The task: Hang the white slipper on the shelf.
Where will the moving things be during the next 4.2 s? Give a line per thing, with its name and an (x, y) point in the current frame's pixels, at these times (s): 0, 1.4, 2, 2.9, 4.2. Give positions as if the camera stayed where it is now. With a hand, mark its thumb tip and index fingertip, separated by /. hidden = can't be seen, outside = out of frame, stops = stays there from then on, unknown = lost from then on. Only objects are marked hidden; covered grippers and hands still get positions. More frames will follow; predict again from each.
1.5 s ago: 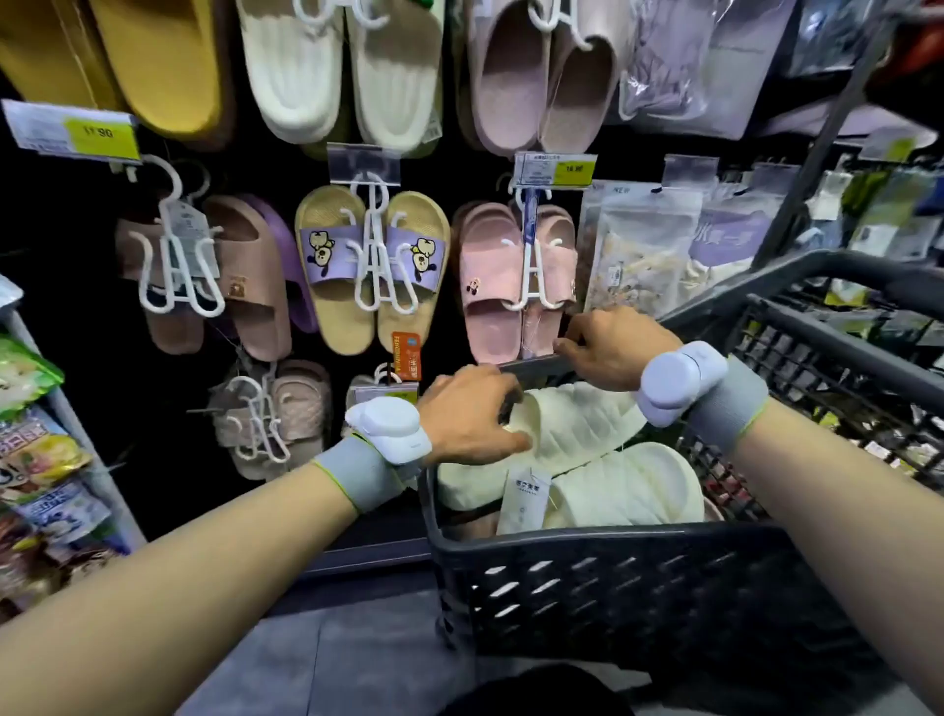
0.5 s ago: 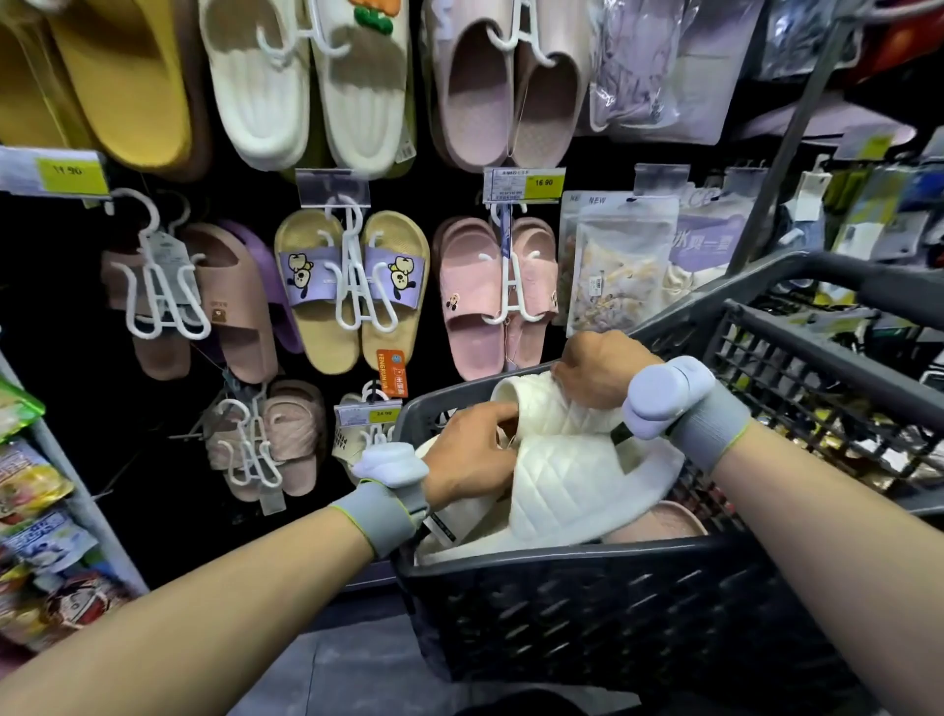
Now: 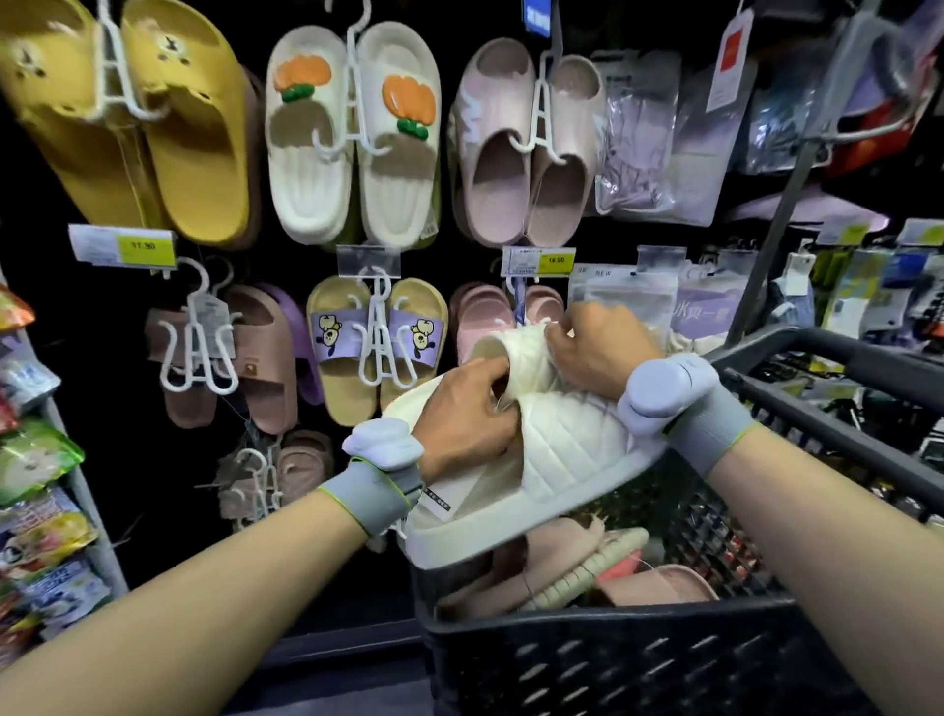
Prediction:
pair of white quilted slippers: (534, 435) (289, 491) (300, 518) (310, 521) (329, 524)
left hand: (513, 396)/(513, 391) (292, 478)/(275, 481) (301, 507)/(290, 512) (301, 502)/(290, 522) (261, 496)/(252, 499)
right hand: (554, 324)/(569, 337) (321, 427)/(330, 422) (333, 465)/(344, 449) (334, 498)/(321, 461) (329, 482)/(337, 479)

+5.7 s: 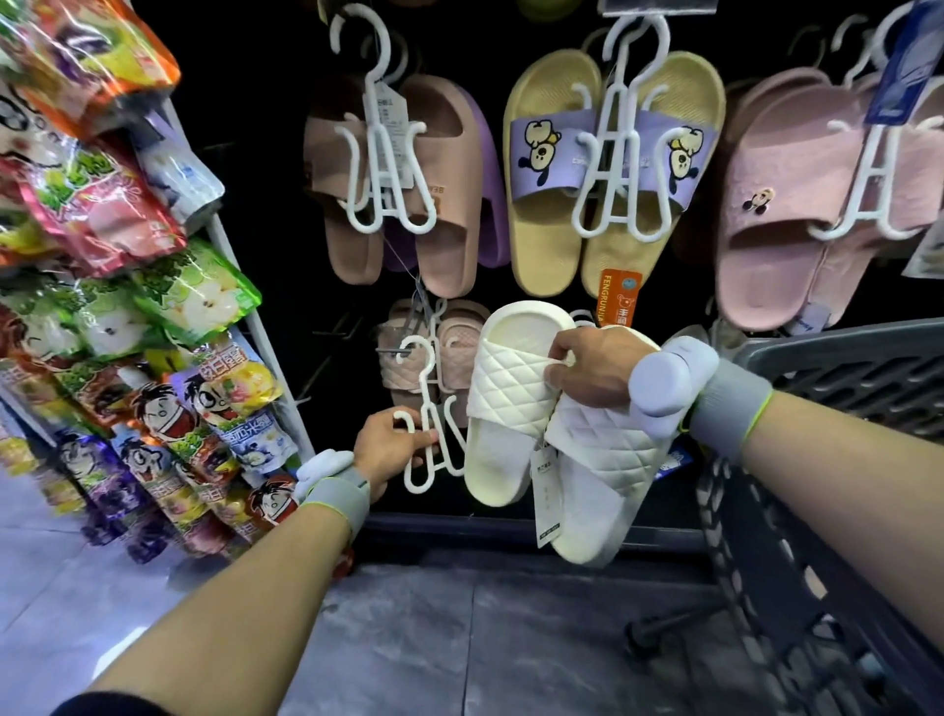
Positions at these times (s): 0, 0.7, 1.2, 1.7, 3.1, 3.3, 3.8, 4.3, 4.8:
pair of white quilted slippers: (558, 425) (586, 422) (555, 404) (558, 415) (515, 434) (532, 439) (547, 442) (544, 451) (522, 440)
white plastic slipper hanger: (429, 421) (458, 405) (522, 451) (533, 451) (523, 437) (533, 432) (541, 437) (534, 439) (505, 410)
left hand: (435, 434)/(430, 429) (458, 419)/(464, 410) (517, 454)/(529, 449) (521, 444)/(519, 454) (476, 401)/(473, 395) (478, 411)/(481, 401) (482, 358)/(476, 359) (517, 342)/(523, 346) (485, 322)/(488, 334)
right hand: (547, 366)/(548, 357) (577, 358)/(583, 346) (533, 331)/(550, 345) (547, 345)/(548, 353) (543, 328)/(555, 337) (542, 318)/(553, 328) (535, 326)/(547, 337) (525, 331)/(540, 333) (545, 389)/(532, 328)

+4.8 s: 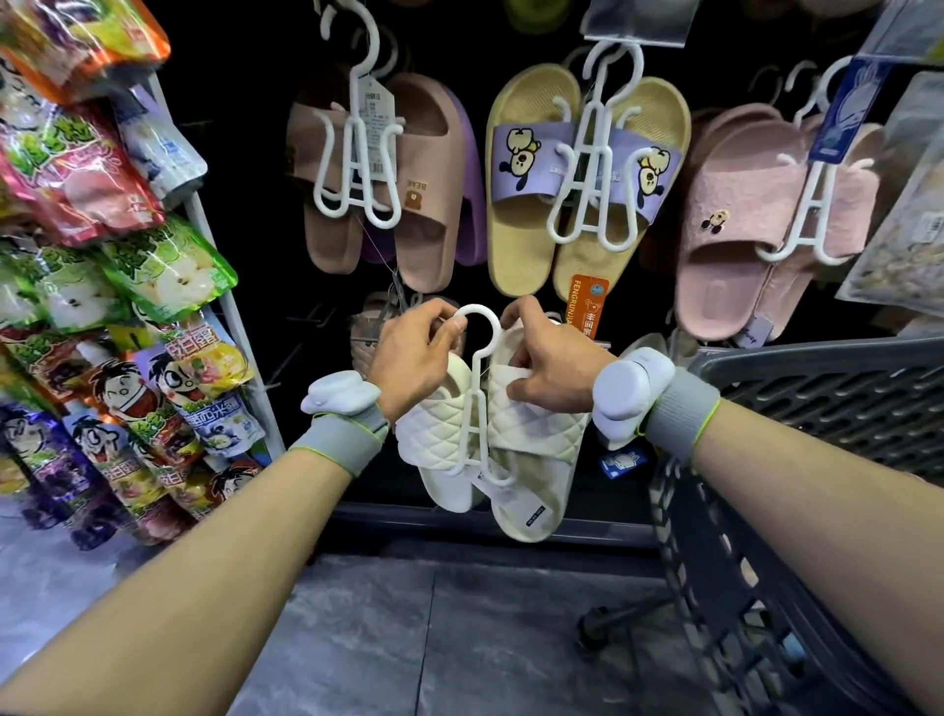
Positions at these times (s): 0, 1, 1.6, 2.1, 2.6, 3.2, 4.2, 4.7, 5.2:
pair of white quilted slippers: (490, 431) (459, 447) (405, 465) (377, 456) (372, 429) (386, 421) (389, 401) (390, 406) (412, 403)
white plastic slipper hanger: (475, 402) (453, 420) (408, 434) (370, 421) (380, 397) (377, 392) (382, 374) (376, 378) (422, 377)
left hand: (460, 317)/(462, 329) (458, 345)/(462, 347) (408, 366)/(410, 366) (368, 361)/(372, 361) (370, 353)/(372, 349) (368, 347)/(370, 338) (374, 347)/(373, 324) (379, 357)/(374, 352) (418, 323)/(405, 290)
right hand: (514, 383)/(504, 325) (500, 355)/(497, 361) (441, 374)/(442, 386) (402, 359)/(412, 365) (405, 343)/(412, 350) (406, 342)/(411, 349) (415, 338)/(418, 339) (425, 337)/(427, 333) (497, 309)/(490, 303)

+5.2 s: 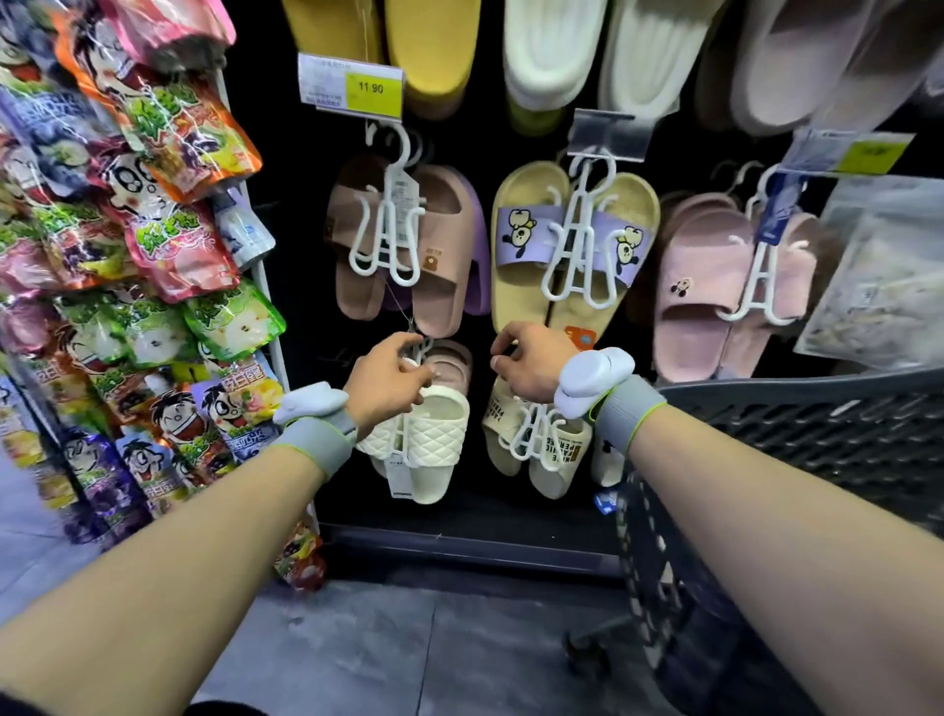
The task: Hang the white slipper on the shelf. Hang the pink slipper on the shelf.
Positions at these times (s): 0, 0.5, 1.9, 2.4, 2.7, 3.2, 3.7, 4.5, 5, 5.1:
pair of pink bear slippers: (762, 513) (762, 513) (762, 513) (674, 548) (667, 548) (666, 542) (677, 531) (721, 424) (635, 269) (615, 262)
left hand: (431, 365)/(421, 337) (583, 368)/(570, 362) (624, 380)/(615, 366) (650, 473)/(626, 476) (639, 481)/(643, 483) (642, 488)/(641, 481) (679, 482)/(667, 433) (711, 313)/(701, 306) (598, 198)/(573, 172) (573, 190)/(547, 154)
right hand: (496, 356)/(491, 351) (638, 372)/(631, 365) (674, 365)/(657, 365) (719, 498)/(733, 501) (723, 525)/(782, 550) (733, 539)/(706, 513) (727, 492)/(715, 496) (763, 332)/(812, 346) (680, 169)/(673, 170) (647, 163)/(637, 158)

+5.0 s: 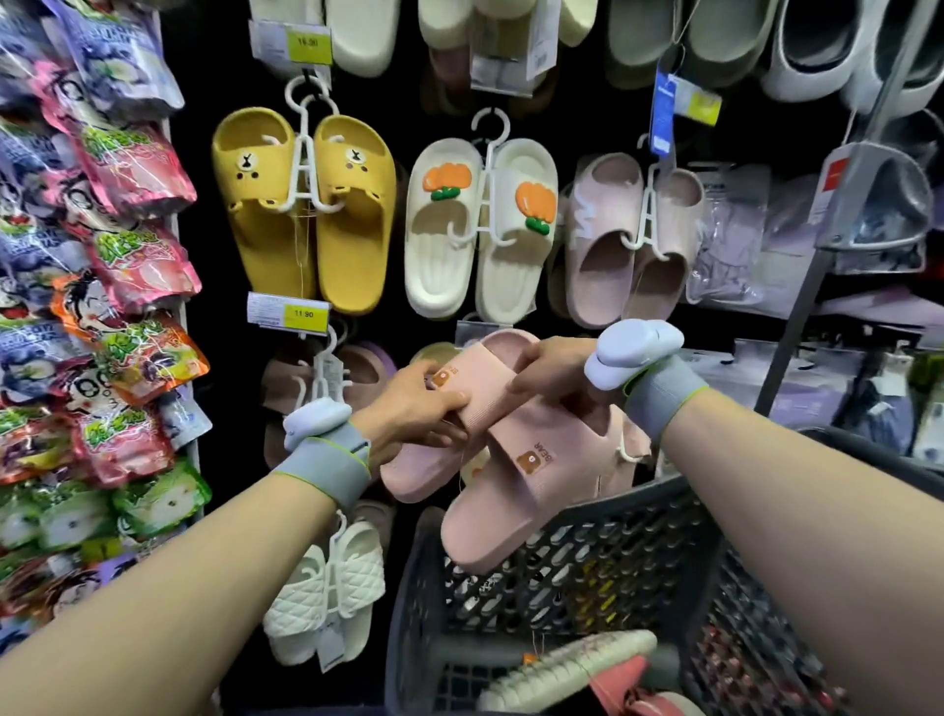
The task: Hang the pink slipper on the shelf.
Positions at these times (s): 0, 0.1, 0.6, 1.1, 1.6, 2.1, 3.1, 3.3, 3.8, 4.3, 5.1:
pair of pink bear slippers: (501, 440) (486, 434) (470, 406) (476, 406) (466, 392) (448, 438) (400, 524) (405, 530) (407, 537) (406, 542) (424, 550)
white plastic slipper hanger: (319, 376) (319, 376) (319, 376) (319, 376) (319, 376) (319, 376) (319, 376) (319, 376) (321, 389) (334, 385) (389, 491)
dark gray shopping cart: (679, 620) (679, 620) (679, 620) (648, 618) (691, 637) (691, 639) (653, 660) stops
left hand: (467, 396)/(453, 372) (450, 389)/(434, 360) (407, 413)/(396, 379) (411, 561)/(411, 562) (470, 575)/(461, 603) (518, 581)/(507, 607) (390, 464)/(390, 473) (364, 439)/(367, 447) (321, 402)/(284, 395) (324, 397)/(323, 403) (369, 500)/(382, 503)
right hand: (510, 387)/(513, 379) (493, 379)/(492, 368) (478, 359)/(489, 349) (480, 358)/(495, 351) (482, 354)/(495, 343) (456, 411)/(466, 403) (412, 489)/(420, 483) (414, 497)/(422, 490) (412, 505)/(420, 497) (412, 509)/(421, 500) (432, 511)/(436, 505)

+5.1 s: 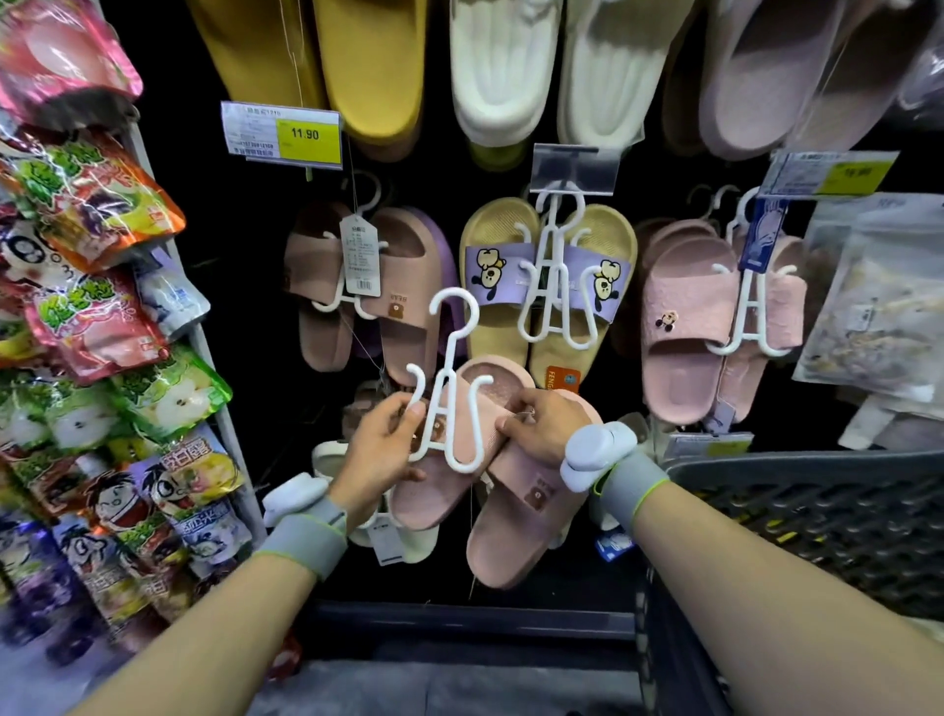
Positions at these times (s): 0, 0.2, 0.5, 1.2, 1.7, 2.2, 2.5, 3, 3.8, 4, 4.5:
pair of pink bear slippers: (494, 465) (504, 463) (502, 463) (505, 487) (484, 519) (479, 511) (491, 511) (482, 537) (478, 533) (482, 532) (481, 520)
white plastic slipper hanger: (445, 391) (466, 433) (474, 482) (497, 503) (493, 535) (495, 504) (496, 509) (486, 532) (465, 513) (466, 504) (465, 491)
left hand: (420, 403)/(437, 407) (439, 438)/(454, 439) (448, 481)/(460, 483) (451, 463)/(448, 508) (466, 453)/(436, 438) (453, 481)/(436, 459) (452, 468)/(429, 440) (469, 438)/(467, 455) (450, 428)/(448, 446) (445, 424)/(447, 438) (440, 416)/(442, 431)
right hand: (500, 417)/(505, 410) (512, 417)/(512, 413) (518, 412)/(516, 408) (519, 410)/(525, 426) (489, 436)/(494, 450) (505, 409)/(516, 437) (501, 414)/(518, 440) (483, 442)/(506, 460) (505, 494)/(506, 475) (501, 496)/(493, 483) (514, 471)/(509, 463)

